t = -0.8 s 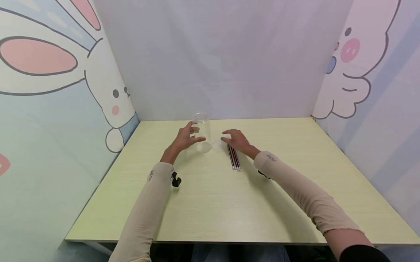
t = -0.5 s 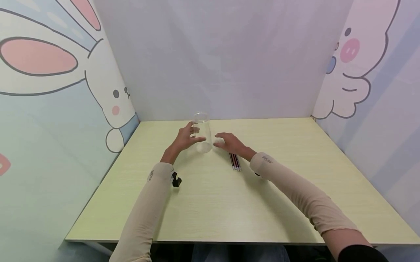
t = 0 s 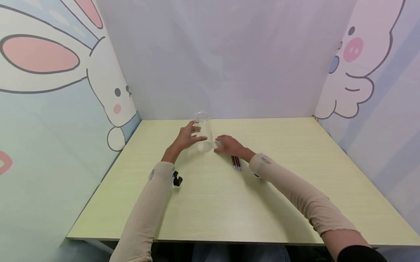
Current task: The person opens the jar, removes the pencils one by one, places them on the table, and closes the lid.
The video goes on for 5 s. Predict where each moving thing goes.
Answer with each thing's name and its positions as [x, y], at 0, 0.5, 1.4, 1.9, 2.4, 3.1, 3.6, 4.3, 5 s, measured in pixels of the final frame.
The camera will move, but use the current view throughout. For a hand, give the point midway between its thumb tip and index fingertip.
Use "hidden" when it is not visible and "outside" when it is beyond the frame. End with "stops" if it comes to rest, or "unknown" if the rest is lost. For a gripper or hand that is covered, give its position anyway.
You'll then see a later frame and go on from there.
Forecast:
translucent round jar lid: [220, 145] [220, 143] [220, 111] [210, 106] [201, 114] stops
right hand: [215, 146] [215, 144] [214, 112] [204, 105] [194, 114] [195, 116] [197, 113] [203, 112] [198, 114]

